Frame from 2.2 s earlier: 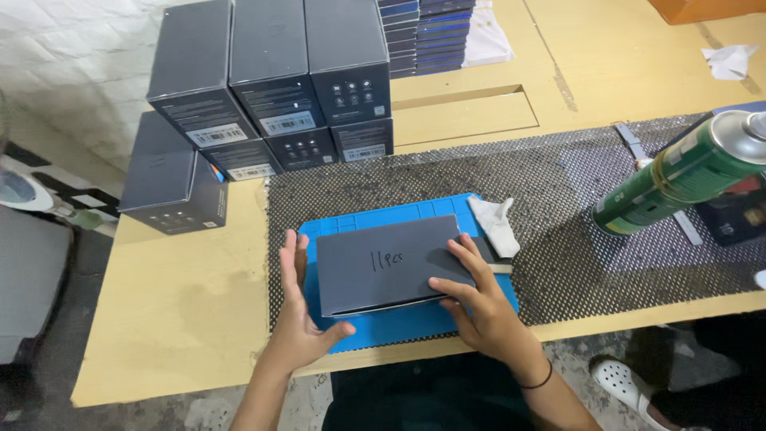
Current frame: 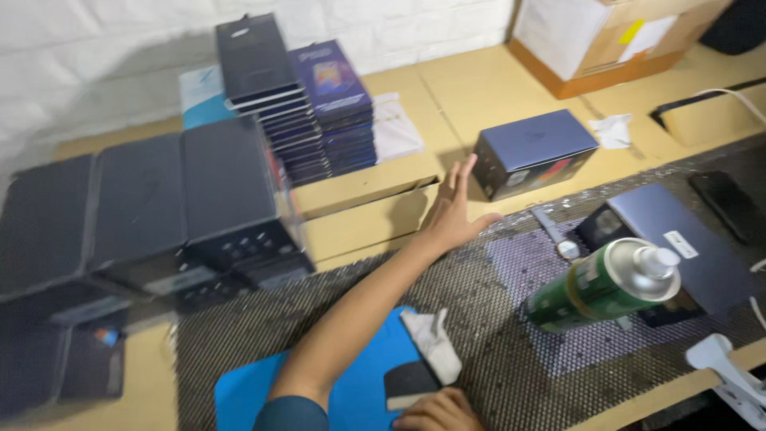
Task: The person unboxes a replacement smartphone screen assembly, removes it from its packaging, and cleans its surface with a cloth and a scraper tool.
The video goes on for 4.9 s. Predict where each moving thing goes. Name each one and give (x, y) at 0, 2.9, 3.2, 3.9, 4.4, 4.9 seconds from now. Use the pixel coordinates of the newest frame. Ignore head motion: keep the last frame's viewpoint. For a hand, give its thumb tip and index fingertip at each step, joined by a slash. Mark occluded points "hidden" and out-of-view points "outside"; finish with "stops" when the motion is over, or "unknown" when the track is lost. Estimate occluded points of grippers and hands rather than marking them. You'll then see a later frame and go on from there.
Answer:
dark product box: (239, 198) (558, 117) (551, 131) stops
dark box marked 11 pcs: (141, 215) (141, 215) (141, 215) (141, 215) (141, 215) (151, 235)
left hand: (502, 219)/(472, 156) (521, 180)/(481, 109) (414, 288)/(404, 233) (264, 376)/(256, 351) (199, 276)/(91, 265) (198, 281)/(103, 289)

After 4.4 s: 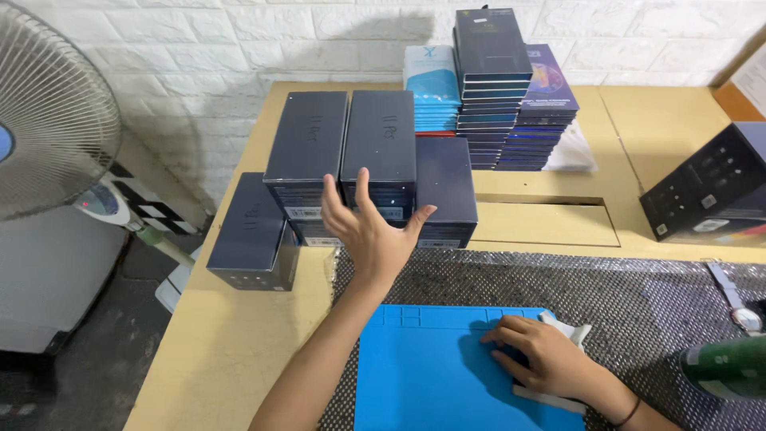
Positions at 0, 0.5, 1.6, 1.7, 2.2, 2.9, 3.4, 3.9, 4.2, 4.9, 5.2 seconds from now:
dark box marked 11 pcs: (379, 146) (381, 163) (655, 173) (717, 160) outside outside stops
left hand: (432, 207)/(363, 171) (427, 211)/(376, 191) (641, 251)/(605, 179) (689, 232)/(664, 151) outside (705, 242)/(698, 203) (481, 327)/(475, 328) (452, 315)/(452, 311) (365, 227)/(327, 205) (349, 200)/(287, 166) (350, 208)/(294, 172)
right hand: (494, 355)/(483, 344) (501, 365)/(488, 346) (581, 387)/(562, 366) unknown

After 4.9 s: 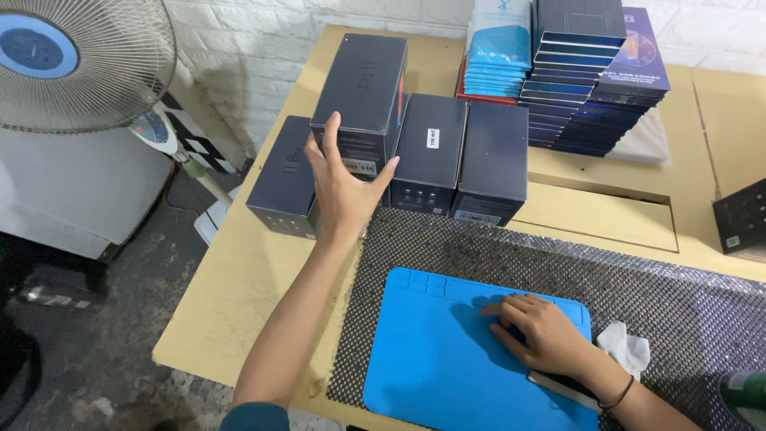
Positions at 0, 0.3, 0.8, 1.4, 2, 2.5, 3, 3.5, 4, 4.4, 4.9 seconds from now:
dark box marked 11 pcs: (361, 98) (366, 105) (270, 121) (276, 132) stops
dark product box: (492, 159) (492, 159) (492, 159) (492, 159) (492, 159) (505, 169) (512, 193) (395, 310) (247, 286) (259, 283) (259, 283)
left hand: (394, 162)/(337, 117) (394, 170)/(344, 124) (296, 188)/(224, 146) (298, 198)/(232, 160) (524, 235)/(493, 166) (537, 231)/(503, 194) (531, 252)/(514, 204) (380, 401)/(348, 375) (270, 342)/(224, 321) (274, 355)/(212, 324) (461, 217)/(413, 164)
right hand: (492, 330)/(484, 319) (490, 331)/(484, 321) (494, 327)/(485, 313) (491, 333)/(480, 319) (497, 335)/(487, 323) (506, 335)/(508, 330) (500, 332)/(490, 321) (498, 321)/(486, 307) (501, 315)/(489, 304) (494, 335)/(481, 319) (504, 346)/(506, 337)

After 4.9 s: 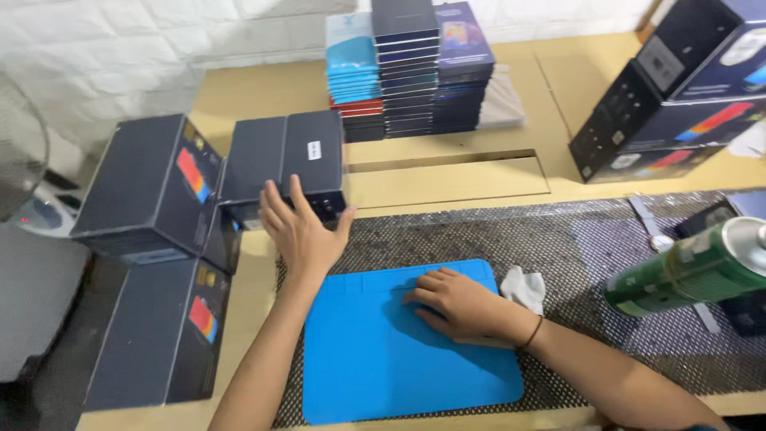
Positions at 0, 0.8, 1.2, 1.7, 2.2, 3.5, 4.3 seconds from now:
dark box with white sticker: (315, 162) (327, 173) (311, 202) (111, 334) (94, 321) stops
dark product box: (254, 168) (254, 168) (254, 168) (254, 168) (254, 168) (261, 164) (323, 167)
left hand: (352, 212)/(292, 177) (371, 223)/(311, 193) (335, 271)/(275, 235) (150, 430)/(32, 430) (119, 398)/(0, 383) (293, 206)/(249, 180) (320, 235)/(307, 210)
right hand: (417, 315)/(419, 307) (418, 309)/(417, 301) (412, 311)/(403, 303) (422, 293)/(412, 284) (419, 302)/(408, 294) (415, 308)/(414, 301) (422, 278)/(410, 264)

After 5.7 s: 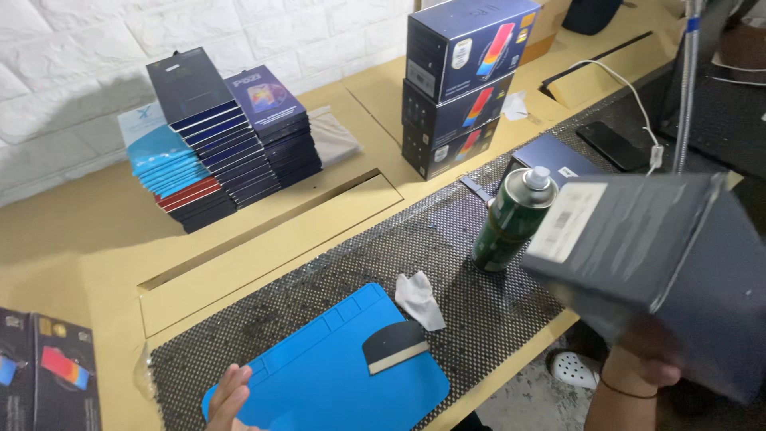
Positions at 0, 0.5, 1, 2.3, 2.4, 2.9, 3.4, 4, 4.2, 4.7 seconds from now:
dark product box: (652, 269) (641, 179) (612, 162) (596, 156) (593, 154) (592, 154) (500, 235) stops
green spray can: (511, 219) (511, 219) (511, 219) (511, 219) (511, 219) (511, 219) (515, 222) (464, 216) stops
left hand: (255, 429)/(244, 386) (243, 406)/(241, 366) (282, 421)/(271, 386) (275, 400)/(268, 372) (277, 398)/(266, 368) (296, 378)/(277, 341) (298, 380)/(291, 338) (304, 378)/(292, 342) (296, 376)/(277, 356) (276, 351)/(278, 349)
right hand: (676, 367)/(683, 304) (630, 223)/(716, 194) (603, 195)/(678, 171) (574, 208)/(640, 203) (574, 202)/(633, 197) (581, 207)/(627, 204) (487, 253)/(520, 215) (441, 257)/(464, 226) (462, 257)/(497, 233) (332, 371)/(333, 351)

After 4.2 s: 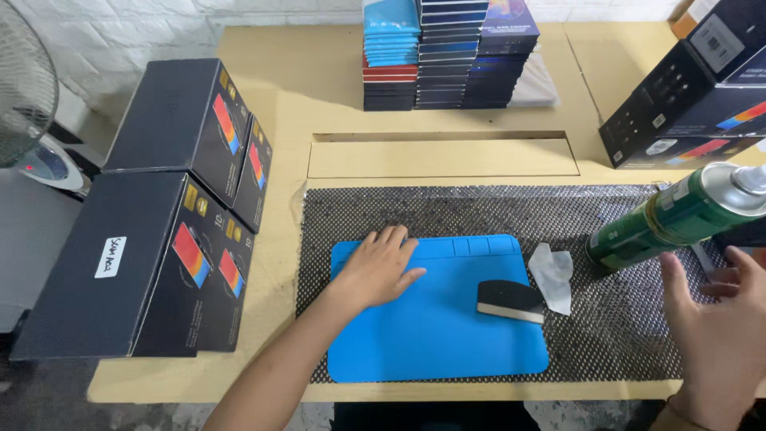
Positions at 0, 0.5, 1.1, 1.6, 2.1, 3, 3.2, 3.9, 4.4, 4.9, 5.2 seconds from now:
stacks of flat screen packages: (448, 50) (448, 50) (448, 50) (448, 50) (448, 50) (450, 17) (451, 19) (448, 48) (447, 50) (447, 58) (445, 77)
left hand: (423, 271)/(412, 245) (416, 241)/(417, 241) (435, 208)/(424, 212) (437, 22)/outside (440, 23)/outside (346, 67)/(347, 75) (346, 64)/(345, 74) (333, 84)/(336, 95) (341, 91)/(341, 101) (332, 89)/(343, 110) (326, 107)/(339, 125)
right hand: (667, 255)/(731, 252) (469, 283)/(475, 268) (463, 280)/(465, 270) unknown

